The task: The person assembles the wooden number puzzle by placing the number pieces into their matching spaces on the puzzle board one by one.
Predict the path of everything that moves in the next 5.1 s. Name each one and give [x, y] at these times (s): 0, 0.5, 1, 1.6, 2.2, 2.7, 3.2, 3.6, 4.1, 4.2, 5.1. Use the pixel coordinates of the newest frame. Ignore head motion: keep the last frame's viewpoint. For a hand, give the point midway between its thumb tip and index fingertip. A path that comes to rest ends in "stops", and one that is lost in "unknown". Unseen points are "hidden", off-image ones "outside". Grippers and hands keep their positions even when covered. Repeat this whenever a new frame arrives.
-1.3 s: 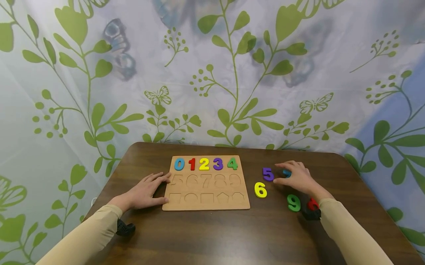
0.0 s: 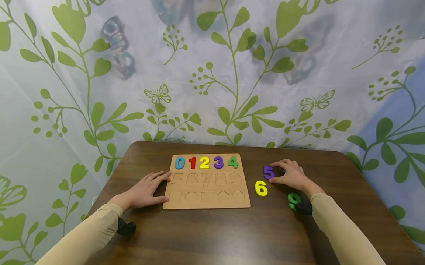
purple number 5 piece: [269, 172] [268, 173] [268, 172] [269, 170] [246, 169] [219, 173] [201, 177] [189, 178] [182, 179] [182, 179] [178, 179]
right hand: [273, 173] [273, 174] [273, 174] [273, 172] [249, 171] [223, 175] [203, 179] [192, 181] [184, 182] [184, 182] [180, 181]

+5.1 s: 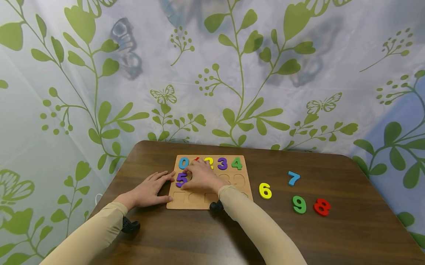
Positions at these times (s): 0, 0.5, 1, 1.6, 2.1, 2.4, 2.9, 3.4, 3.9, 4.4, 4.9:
right hand: [184, 182] [184, 181] [184, 181] [188, 177] [209, 164] [230, 160] [258, 166] [267, 182] [270, 190] stops

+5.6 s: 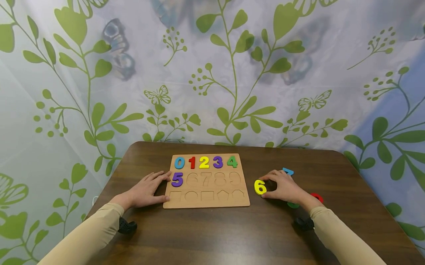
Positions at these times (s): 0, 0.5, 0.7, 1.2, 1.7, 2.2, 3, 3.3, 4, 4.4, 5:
yellow number 6 piece: [260, 187] [260, 187] [260, 187] [260, 187] [249, 180] [227, 175] [201, 178] [196, 178] [192, 178] stops
right hand: [264, 189] [264, 189] [264, 189] [264, 189] [253, 183] [231, 178] [204, 180] [200, 179] [196, 180] [195, 180] [202, 173]

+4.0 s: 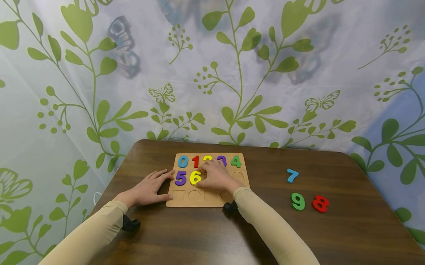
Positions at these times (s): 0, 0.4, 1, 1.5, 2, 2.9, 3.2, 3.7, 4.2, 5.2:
right hand: [199, 179] [198, 180] [206, 173] [229, 166] [249, 168] [290, 175] [296, 176] stops

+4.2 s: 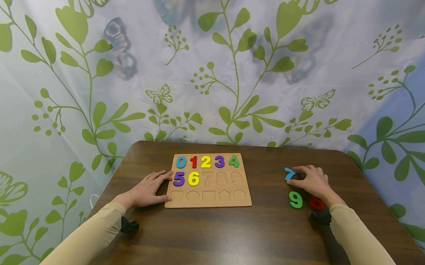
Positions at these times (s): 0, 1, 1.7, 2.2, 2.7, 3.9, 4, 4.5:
blue number 7 piece: [290, 174] [290, 174] [290, 173] [290, 174] [290, 174] [289, 175] [288, 174] [280, 173]
right hand: [294, 176] [293, 176] [294, 176] [293, 176] [293, 176] [291, 176] [291, 176] [283, 175]

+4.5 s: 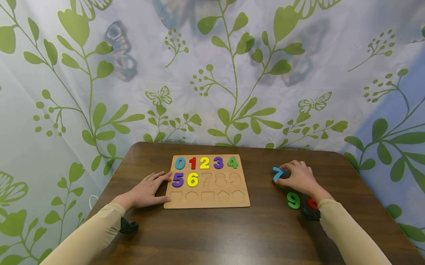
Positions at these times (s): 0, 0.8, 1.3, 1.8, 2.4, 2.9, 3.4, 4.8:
blue number 7 piece: [278, 174] [258, 174] [245, 174] [231, 176] [219, 176] [212, 178] [207, 179] [207, 179]
right hand: [281, 176] [261, 177] [247, 177] [234, 178] [222, 178] [214, 180] [210, 180] [209, 180]

